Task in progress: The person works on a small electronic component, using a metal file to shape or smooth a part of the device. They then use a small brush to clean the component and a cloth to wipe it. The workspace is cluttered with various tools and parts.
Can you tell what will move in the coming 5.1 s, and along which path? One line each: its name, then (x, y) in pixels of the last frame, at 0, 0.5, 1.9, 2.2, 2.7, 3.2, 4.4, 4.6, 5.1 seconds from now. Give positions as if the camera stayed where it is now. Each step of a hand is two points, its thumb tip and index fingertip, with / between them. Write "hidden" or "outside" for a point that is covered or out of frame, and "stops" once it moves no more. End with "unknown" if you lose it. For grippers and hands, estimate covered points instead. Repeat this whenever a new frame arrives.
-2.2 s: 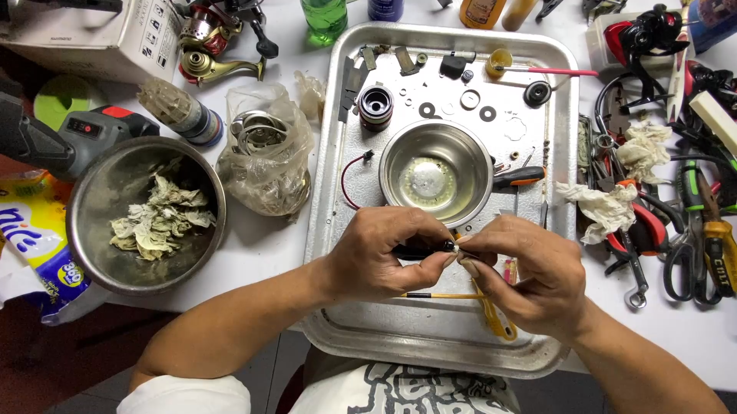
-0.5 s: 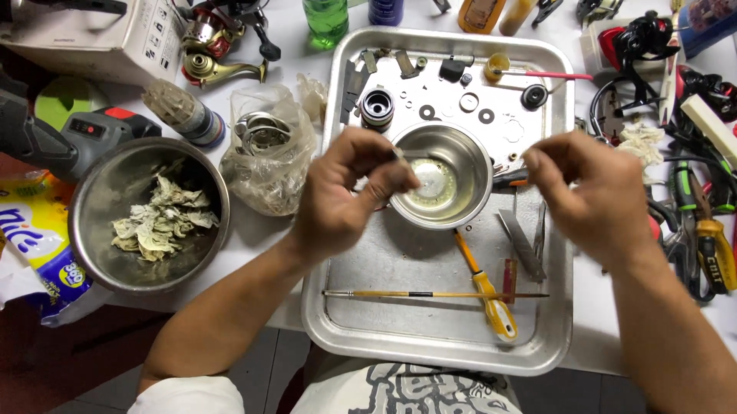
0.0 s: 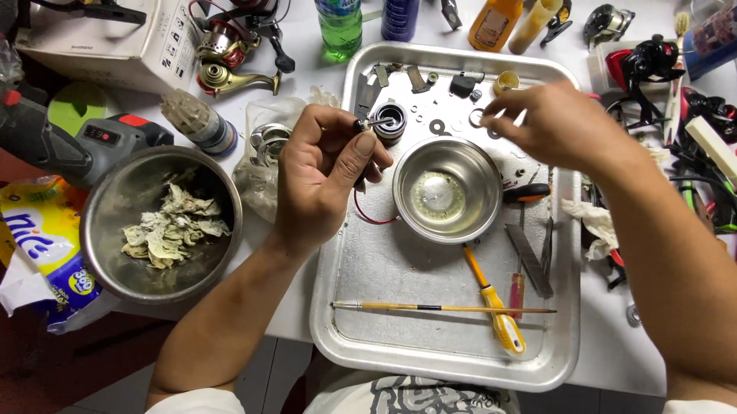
black reel handle arm with metal shaft: (364, 138) (372, 138) (360, 133) (339, 130) (338, 130) (384, 151) (459, 232) (453, 234) (449, 235)
small steel bowl: (447, 191) (433, 220) (418, 253) (420, 249) (440, 217) (442, 211) stops
black and silver handle knob: (472, 77) (472, 77) (472, 77) (472, 77) (472, 77) (477, 76) (530, 228) (515, 232) (506, 232)
left hand: (369, 142)/(356, 135) (382, 146)/(370, 140) (367, 136)/(355, 131) (346, 128)/(331, 126) (344, 130)/(329, 127) (390, 163)/(384, 152) (482, 244)/(482, 221) (469, 244)/(470, 224) (465, 248)/(463, 228)
right hand: (483, 125)/(480, 120) (464, 193)/(461, 178) (458, 229)/(454, 210) (461, 223)/(452, 213) (479, 185)/(474, 178) (485, 83)/(484, 69) (546, 235)/(538, 218) (530, 247)/(532, 227) (509, 254)/(517, 230)

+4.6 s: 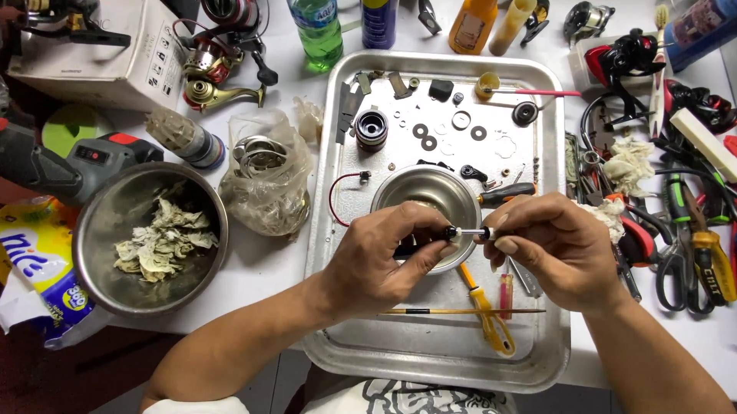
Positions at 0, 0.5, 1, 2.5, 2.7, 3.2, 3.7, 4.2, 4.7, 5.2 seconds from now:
black reel handle arm with metal shaft: (428, 238) (427, 239) (430, 242) (432, 253) (435, 258) (436, 269) (431, 262) (428, 259) (426, 253) (433, 258)
black and silver handle knob: (488, 233) (477, 228) (468, 230) (450, 237) (450, 240) (449, 251) (468, 247) (465, 244) (458, 240) (451, 243)
left hand: (445, 247)/(444, 227) (443, 251)/(440, 231) (448, 255)/(444, 237) (451, 263)/(443, 254) (447, 266)/(447, 261) (448, 270)/(440, 275) (450, 275)/(452, 255) (451, 270)/(453, 247) (449, 264)/(445, 246) (452, 273)/(445, 262)
right hand: (508, 247)/(509, 228) (489, 255)/(495, 231) (481, 254)/(486, 232) (468, 260)/(472, 246) (474, 265)/(468, 255) (470, 272)/(472, 272) (475, 275)/(472, 248) (476, 270)/(472, 246) (476, 260)/(473, 239) (469, 267)/(465, 247)

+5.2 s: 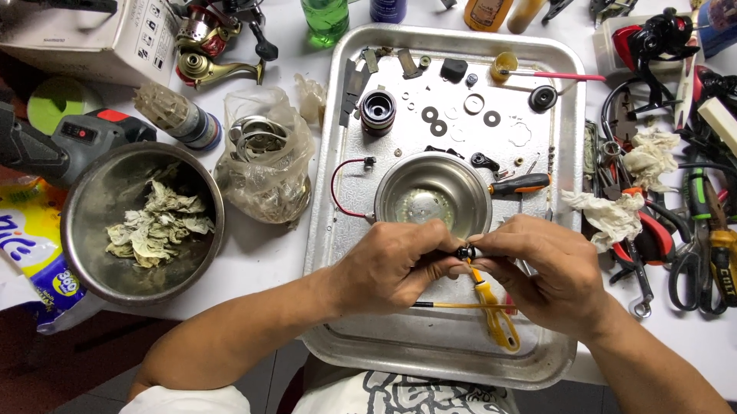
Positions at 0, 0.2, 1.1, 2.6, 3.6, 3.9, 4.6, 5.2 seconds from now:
black and silver handle knob: (474, 251) (474, 256) (497, 249) (494, 250) (492, 251) (494, 250) (526, 265) (529, 269)
left hand: (462, 270)/(455, 258) (462, 273)/(445, 266) (460, 262)/(467, 238) (465, 261)/(468, 245) (461, 259)/(469, 249) (461, 254)/(466, 249) (466, 277)/(466, 255) (469, 278)/(481, 250)
right hand: (480, 264)/(476, 242) (482, 267)/(473, 250) (489, 259)/(485, 234) (488, 259)/(486, 235) (490, 255)/(477, 239) (487, 260)/(479, 239) (480, 269)/(487, 244) (481, 262)/(490, 251)

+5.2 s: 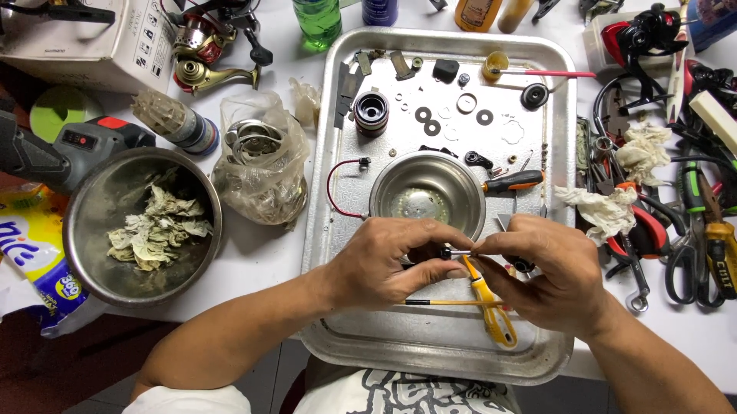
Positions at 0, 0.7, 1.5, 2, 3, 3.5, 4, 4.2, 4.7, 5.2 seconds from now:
black reel handle arm with metal shaft: (433, 252) (427, 245) (422, 242) (420, 238) (421, 243) (420, 244) (423, 252) (423, 261) stops
black and silver handle knob: (519, 263) (555, 216) (518, 228) (516, 230) (526, 215) (531, 208) stops
flat grey metal blade: (503, 223) (503, 223) (503, 223) (503, 223) (522, 256) (534, 267) (526, 264) (481, 278) (475, 281) (471, 284)
left hand: (461, 274)/(472, 245) (455, 264)/(466, 240) (454, 258)/(466, 236) (447, 249)/(455, 235) (445, 254)/(453, 240) (445, 254)/(454, 242) (452, 266)/(461, 251) (456, 274)/(464, 253) (452, 271)/(459, 255) (455, 269)/(459, 255)
right hand: (473, 258)/(481, 246) (555, 223)/(550, 198) (511, 236)/(513, 213) (506, 237)/(506, 214) (511, 245)/(530, 241) (528, 259)/(555, 264) (541, 247)/(524, 239) (498, 255)/(497, 260) (490, 253)/(492, 263) (487, 255)/(492, 268)

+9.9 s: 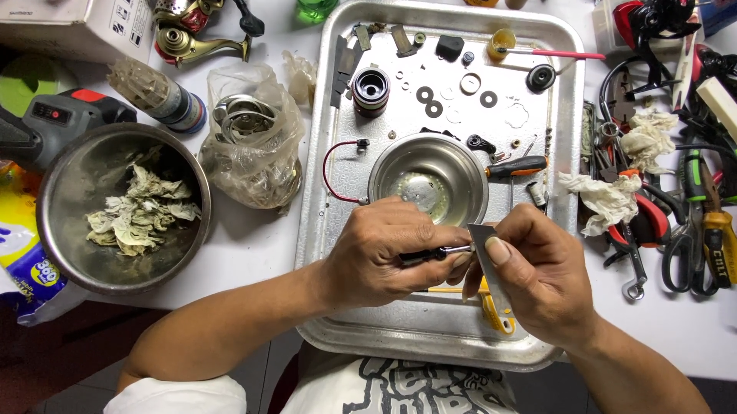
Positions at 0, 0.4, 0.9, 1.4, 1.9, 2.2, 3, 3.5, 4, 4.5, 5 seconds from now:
black reel handle arm with metal shaft: (430, 254) (429, 254) (430, 254) (431, 256) (430, 254) (431, 255) (432, 258) (433, 258) (433, 258) (432, 258) (424, 230)
flat grey metal blade: (492, 270) (491, 270) (488, 269) (490, 268) (487, 266) (490, 267) (492, 269) (494, 271) (495, 271) (497, 269) (523, 237)
left hand: (459, 260)/(468, 239) (458, 260)/(469, 239) (461, 259)/(470, 237) (459, 260)/(468, 244) (461, 259)/(469, 240) (460, 260)/(467, 241) (462, 262)/(465, 245) (461, 260)/(460, 248) (463, 261)/(462, 247) (460, 259)/(462, 246) (455, 246)/(468, 230)
right hand: (492, 246)/(499, 260) (491, 247)/(501, 261) (488, 245)/(494, 259) (491, 244)/(497, 258) (488, 244)/(496, 260) (491, 244)/(495, 258) (487, 241)/(492, 259) (485, 241)/(489, 259) (488, 239)/(495, 258) (484, 235)/(490, 256) (530, 210)/(526, 223)

